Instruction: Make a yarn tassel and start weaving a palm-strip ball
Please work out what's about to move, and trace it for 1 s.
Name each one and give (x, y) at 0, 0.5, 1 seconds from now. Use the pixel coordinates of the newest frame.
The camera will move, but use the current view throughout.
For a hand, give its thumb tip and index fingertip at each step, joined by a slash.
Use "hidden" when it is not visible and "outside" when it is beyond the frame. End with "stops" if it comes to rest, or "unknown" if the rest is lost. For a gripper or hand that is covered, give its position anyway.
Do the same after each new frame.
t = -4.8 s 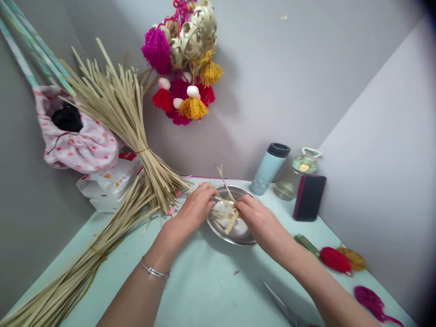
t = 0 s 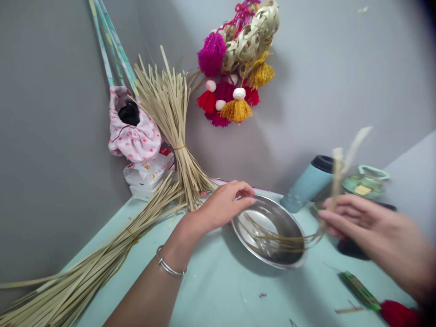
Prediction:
small bunch of palm strips: (313, 238) (324, 227) (339, 212)
left hand: (257, 200)/(258, 198) (327, 236)/(337, 237) (300, 199)/(302, 197)

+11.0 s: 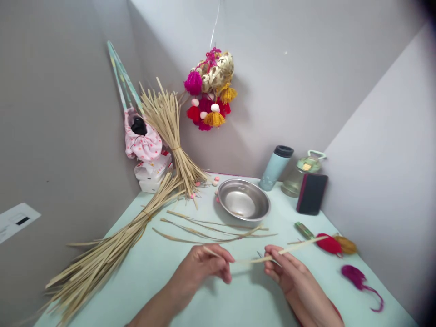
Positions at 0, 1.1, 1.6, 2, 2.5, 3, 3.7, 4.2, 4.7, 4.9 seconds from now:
single palm strip: (259, 260) (230, 289) (228, 301) (251, 279) (242, 272) (247, 272) (252, 275) (229, 261) (226, 259) (237, 284)
red-handled scissors: hidden (286, 279) (286, 279) (286, 279) (286, 279) (286, 279) (286, 279) (280, 283) (275, 286) (266, 294)
left hand: (227, 264)/(233, 263) (252, 312)/(246, 314) (256, 322)/(243, 317) (242, 271)/(238, 268) (245, 280)/(245, 280) (244, 280)/(246, 282) (253, 290)/(252, 294) (225, 254)/(225, 262) (223, 253)/(222, 263) (239, 273)/(235, 282)
right hand: (272, 249)/(267, 248) (246, 298)/(248, 306) (249, 309)/(252, 318) (251, 284)/(255, 281) (243, 285)/(244, 277) (245, 282)/(247, 292) (249, 268)/(251, 275) unknown

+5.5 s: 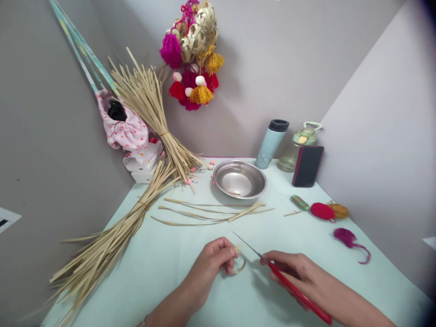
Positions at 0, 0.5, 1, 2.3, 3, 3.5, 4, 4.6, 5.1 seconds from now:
single palm strip: (238, 260) (246, 263) (249, 258) (258, 285) (261, 284) (238, 250) (233, 243) (237, 257) (246, 266)
red-handled scissors: (272, 267) (273, 271) (291, 258) (291, 258) (291, 258) (285, 257) (280, 256) (267, 276) (273, 271)
left hand: (236, 248)/(234, 257) (239, 249)/(238, 258) (242, 250)/(242, 255) (258, 286)/(252, 287) (256, 277)/(252, 280) (233, 243)/(230, 252) (234, 241)/(230, 249) (246, 257)/(241, 264) (243, 256)/(240, 266)
right hand: (272, 267)/(271, 280) (264, 265)/(261, 256) (265, 260)/(259, 265) (260, 277)/(256, 282) (256, 269)/(258, 277) unknown

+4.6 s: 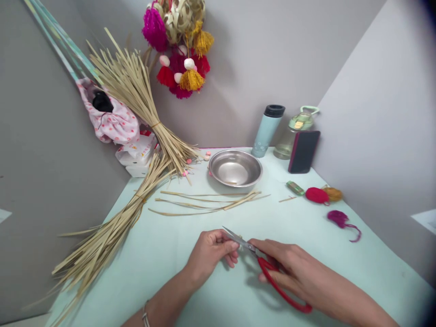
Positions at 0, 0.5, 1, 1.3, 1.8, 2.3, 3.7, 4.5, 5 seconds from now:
single palm strip: (232, 242) (240, 249) (251, 271) (253, 269) (253, 264) (234, 239) (211, 220) (209, 213) (216, 222)
red-handled scissors: (260, 257) (267, 252) (269, 255) (269, 255) (269, 255) (269, 255) (269, 255) (265, 254) (278, 233)
green thread spool: (295, 188) (295, 188) (295, 188) (295, 188) (295, 188) (286, 183) (272, 202) (275, 185) (275, 185)
left hand: (240, 241)/(236, 248) (236, 240)/(235, 250) (252, 260)/(253, 274) (253, 267)/(253, 271) (248, 262)/(247, 267) (227, 232)/(227, 240) (204, 216)/(205, 219) (202, 212)/(203, 215) (205, 220)/(207, 225)
right hand: (261, 267)/(246, 250) (271, 254)/(263, 248) (252, 256)/(257, 272) (251, 257)/(258, 274) (262, 237)/(261, 251) (282, 186)/(281, 182) (276, 192)/(275, 200) (280, 263)/(264, 253) unknown

